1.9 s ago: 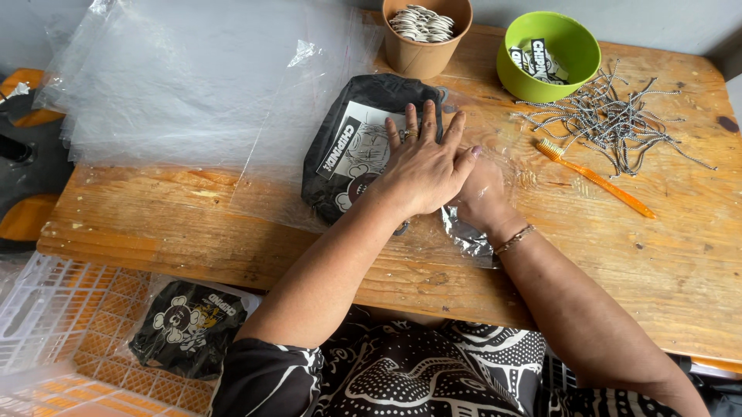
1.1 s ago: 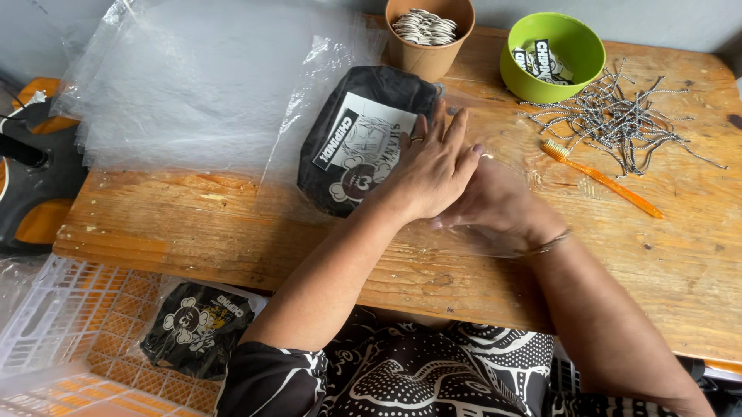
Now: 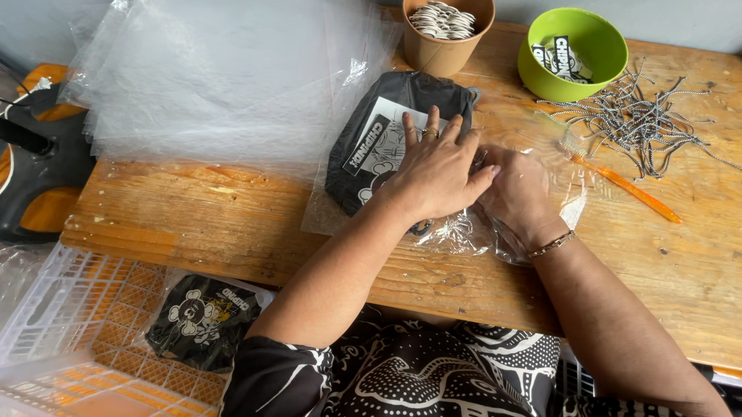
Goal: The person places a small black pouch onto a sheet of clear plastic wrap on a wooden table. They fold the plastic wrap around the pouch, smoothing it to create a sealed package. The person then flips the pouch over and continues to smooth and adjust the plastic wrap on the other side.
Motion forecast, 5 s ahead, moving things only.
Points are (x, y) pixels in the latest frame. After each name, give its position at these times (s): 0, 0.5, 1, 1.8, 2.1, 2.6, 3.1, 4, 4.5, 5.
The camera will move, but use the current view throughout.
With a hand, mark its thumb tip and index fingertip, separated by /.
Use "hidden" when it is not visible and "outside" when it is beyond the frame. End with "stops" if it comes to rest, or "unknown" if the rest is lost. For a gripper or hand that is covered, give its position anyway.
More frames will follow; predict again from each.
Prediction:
black pouch with skull print: (398, 151) (432, 157) (438, 169) (421, 165) (423, 165) (428, 166) stops
clear plastic bag: (446, 171) (478, 169) (496, 176) (485, 170) (484, 170) (494, 177) (499, 180) stops
left hand: (493, 169)/(476, 133) (515, 160)/(508, 119) (495, 150)/(471, 118) (499, 160)/(486, 131) (496, 160)/(493, 131) (508, 188)/(510, 140) (501, 190)/(497, 148) (496, 174)/(494, 131) (460, 155)/(468, 114) (458, 155)/(462, 118)
right hand: (474, 179)/(475, 160) (524, 150)/(537, 137) (508, 149)/(499, 143) (474, 171)/(470, 154) (476, 178)/(475, 168) (534, 198)/(518, 158) (634, 185)/(617, 139) (478, 136)/(489, 105) (462, 142)/(489, 109) (457, 147)/(489, 112)

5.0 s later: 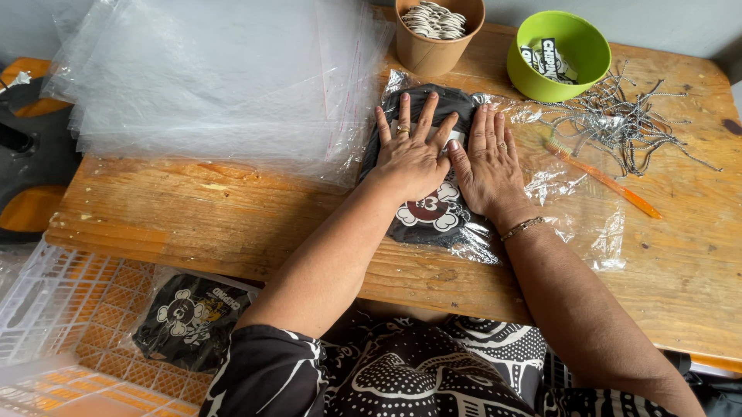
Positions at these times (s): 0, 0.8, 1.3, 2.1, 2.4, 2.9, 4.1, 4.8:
black pouch with skull print: (423, 164) (427, 182) stops
clear plastic bag: (490, 175) (491, 188) stops
left hand: (450, 152)/(453, 116) (437, 149)/(436, 130) (397, 96)/(390, 88) (481, 104)/(465, 102) (503, 151)/(493, 120) (494, 156)/(487, 132) (478, 167)/(479, 121) (479, 165)/(479, 119)
right hand: (449, 144)/(479, 110) (446, 164)/(481, 121) (447, 159)/(478, 113) (469, 151)/(493, 111) (463, 185)/(480, 139) (464, 189)/(481, 147) (493, 148)/(524, 124) (508, 211)/(531, 174)

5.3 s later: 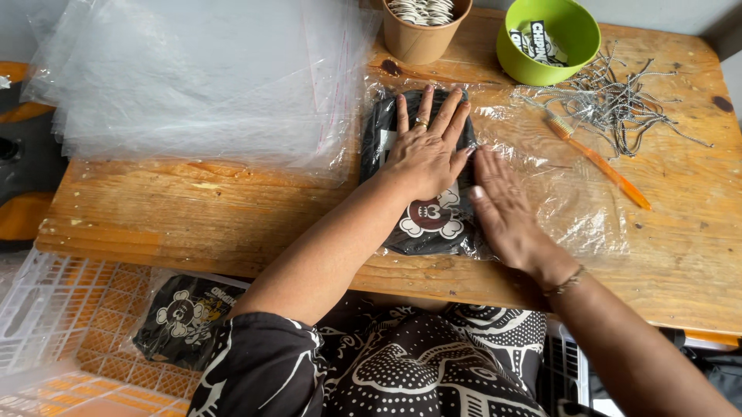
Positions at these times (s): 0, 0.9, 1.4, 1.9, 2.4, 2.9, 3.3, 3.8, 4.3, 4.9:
black pouch with skull print: (420, 171) (421, 173) (418, 171) (418, 169) (421, 166) (420, 201) (411, 215) (411, 233) (452, 211) (458, 215)
clear plastic bag: (487, 171) (487, 172) (485, 172) (485, 170) (486, 169) (484, 192) (444, 194) (446, 200) (455, 159) (462, 161)
left hand: (467, 152)/(467, 104) (472, 151)/(457, 97) (471, 151)/(457, 97) (465, 149)/(453, 96) (460, 112)/(445, 85) (466, 123)/(445, 105) (416, 110)/(400, 101) (399, 116)/(383, 124) (380, 141)/(366, 122) (452, 152)/(448, 131)
right hand: (468, 188)/(477, 149) (488, 129)/(517, 101) (485, 142)/(513, 114) (464, 147)/(481, 119) (459, 149)/(482, 119) (453, 166)/(468, 121) (495, 156)/(506, 125) (520, 146)/(527, 133) (496, 68)/(509, 20) (507, 145)/(501, 130)

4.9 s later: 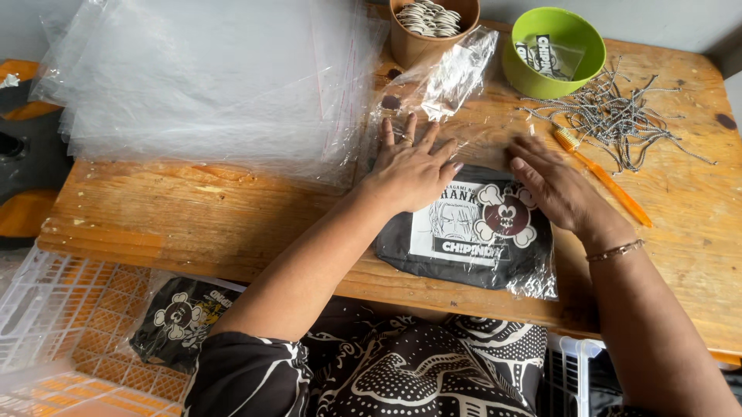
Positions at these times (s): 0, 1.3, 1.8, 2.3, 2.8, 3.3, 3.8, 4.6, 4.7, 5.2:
black pouch with skull print: (461, 225) (460, 219) (468, 200) (513, 73) (507, 151) (479, 174) (462, 176) (463, 169) (463, 167) (464, 158)
clear plastic bag: (467, 171) (464, 168) (479, 143) (526, 54) (519, 102) (483, 148) (468, 160) (465, 154) stops
left hand: (458, 162)/(454, 141) (412, 120)/(400, 126) (400, 87)/(404, 88) outside (400, 84)/(398, 100) (391, 139)/(393, 146) (393, 150)/(390, 163) (382, 128)/(380, 146) (378, 129)/(377, 145) (379, 136)/(373, 138)
right hand: (513, 157)/(507, 142) (562, 157)/(548, 158) (590, 126)/(576, 136) (698, 38)/(685, 45) (651, 145)/(651, 163) (602, 181)/(598, 188) (571, 182)/(563, 183) (564, 147)/(554, 158) (565, 142)/(557, 156) (544, 132)/(545, 144)

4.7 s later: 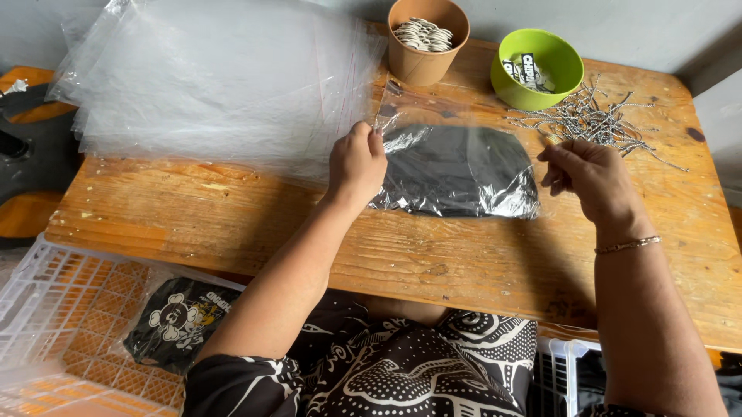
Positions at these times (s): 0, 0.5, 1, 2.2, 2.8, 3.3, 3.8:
black pouch with skull print: (456, 171) (456, 165) (454, 178) (448, 180) stops
clear plastic bag: (458, 158) (459, 156) (456, 171) (448, 175) stops
left hand: (376, 135)/(375, 150) (377, 142)/(371, 144) (376, 149)/(366, 149) (469, 181)/(455, 144) (459, 178)/(450, 146) (443, 174)/(434, 140) (446, 182)/(432, 140)
right hand: (549, 149)/(542, 162) (530, 142)/(531, 153) (526, 166)/(533, 175) (525, 155)/(538, 145) (451, 182)/(461, 148) (453, 185)/(461, 147) (457, 208)/(465, 147)

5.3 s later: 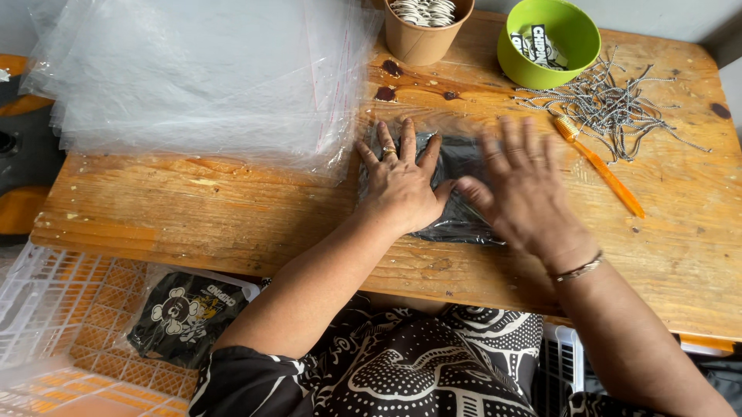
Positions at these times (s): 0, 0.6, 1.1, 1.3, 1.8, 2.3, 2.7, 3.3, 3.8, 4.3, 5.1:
left hand: (451, 183)/(435, 139) (451, 182)/(435, 139) (457, 183)/(419, 122) (460, 193)/(403, 127) (472, 154)/(419, 113) (473, 173)/(460, 139) (459, 178)/(448, 134) stops
right hand: (455, 175)/(480, 134) (483, 177)/(486, 146) (475, 192)/(479, 150) (470, 198)/(479, 150) (468, 199)/(477, 152) (469, 198)/(478, 152) (475, 202)/(486, 148) (473, 191)/(473, 153) (459, 204)/(458, 157) (439, 189)/(445, 142) (498, 176)/(508, 134)

